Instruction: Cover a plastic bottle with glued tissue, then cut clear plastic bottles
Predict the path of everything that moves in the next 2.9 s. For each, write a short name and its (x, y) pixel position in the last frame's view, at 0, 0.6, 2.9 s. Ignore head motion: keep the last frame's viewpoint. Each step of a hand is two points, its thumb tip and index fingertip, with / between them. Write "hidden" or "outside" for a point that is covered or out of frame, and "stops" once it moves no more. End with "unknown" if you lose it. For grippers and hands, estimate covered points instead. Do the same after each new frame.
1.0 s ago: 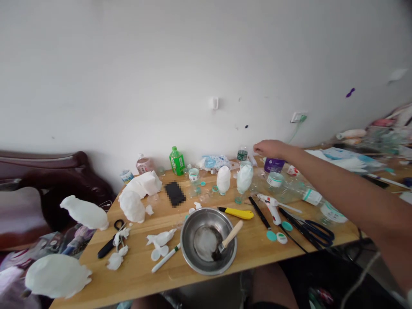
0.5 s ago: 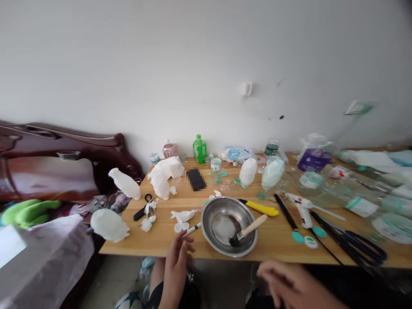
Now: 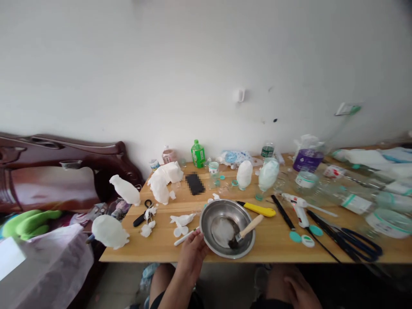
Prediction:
steel bowl with a brush in it: (227, 228) hidden (237, 217)
right hand: (287, 289)/(279, 281) (278, 269)/(273, 268) (265, 265)/(263, 267)

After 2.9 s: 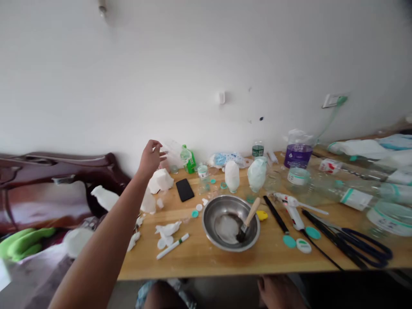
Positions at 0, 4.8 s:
blue-handled scissors: (357, 243) outside
clear plastic bottle: (174, 150) outside
left hand: (159, 146)/(162, 146) outside
right hand: (261, 278)/(260, 281) outside

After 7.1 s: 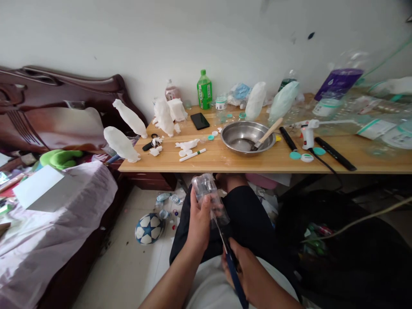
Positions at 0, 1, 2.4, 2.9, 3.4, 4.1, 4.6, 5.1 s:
blue-handled scissors: (227, 251) (228, 253) (229, 257) (241, 239) (254, 219) (254, 214) (248, 214) (246, 212)
clear plastic bottle: (210, 197) (208, 199) (202, 200) (195, 196) (216, 198) (220, 186) (216, 187) (217, 192)
left hand: (207, 195)/(197, 183) (204, 194)/(196, 184) (191, 196)/(200, 190) (200, 197)/(193, 188) (222, 210)/(208, 198) (225, 216)/(224, 209) (222, 210)/(220, 212) (225, 217)/(226, 213)
right hand: (220, 267)/(221, 257) (219, 256)/(226, 265) (224, 268)/(228, 267) unknown

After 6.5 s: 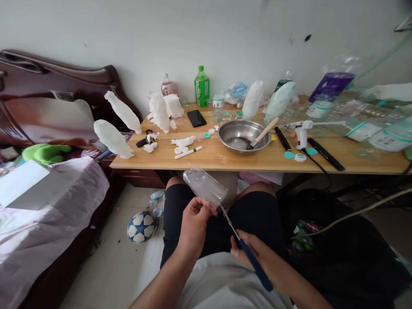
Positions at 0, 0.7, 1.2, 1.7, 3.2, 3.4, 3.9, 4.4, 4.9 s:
blue-handled scissors: (239, 241) (236, 240) (235, 244) (237, 248) (232, 251) (234, 254) (238, 244) (240, 244) (249, 250)
clear plastic bottle: (205, 187) (211, 188) (215, 191) (223, 196) (230, 191) (226, 189) stops
left hand: (211, 200)/(208, 205) (215, 203)/(214, 204) (215, 202)/(215, 211) (224, 209)/(221, 219) (223, 208)/(222, 210) (221, 204)/(220, 203) (224, 211)/(224, 209) (224, 211)/(224, 209) (220, 219)/(228, 212)
right hand: (230, 247)/(234, 251) (223, 245)/(231, 251) (223, 248)/(231, 254) (222, 255)/(229, 255) (228, 264)/(224, 250) (234, 281)/(226, 254) (228, 252)/(231, 252) (229, 243)/(240, 257) (243, 263)/(243, 253)

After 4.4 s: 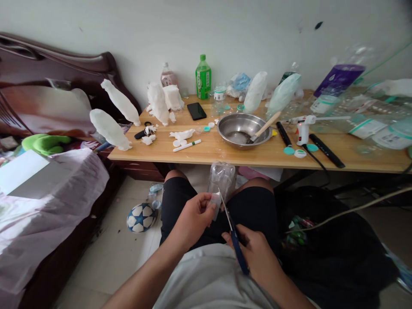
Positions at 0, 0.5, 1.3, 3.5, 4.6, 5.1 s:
blue-handled scissors: (234, 236) (243, 242) (221, 210) (171, 134) hidden (205, 56)
clear plastic bottle: (222, 183) (222, 183) (222, 183) (142, 146) hidden hidden
small clear plastic piece: (214, 204) (217, 204) hidden hidden hidden (161, 152)
left hand: (219, 204)/(220, 202) (214, 212)/(223, 205) (194, 187)/(204, 187) (139, 146)/(151, 133) unknown
right hand: (223, 234)/(234, 248) (236, 254)/(237, 244) (212, 214)/(227, 223) (172, 142)/(171, 133) unknown

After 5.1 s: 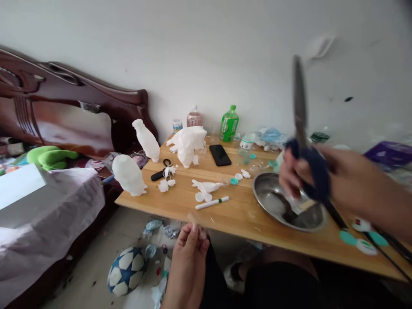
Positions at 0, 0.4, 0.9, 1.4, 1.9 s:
blue-handled scissors: (303, 146) (325, 263) outside outside outside
small clear plastic piece: (195, 223) (245, 273) outside outside outside
left hand: (198, 224)/(193, 227) (254, 279)/(238, 278) outside outside outside

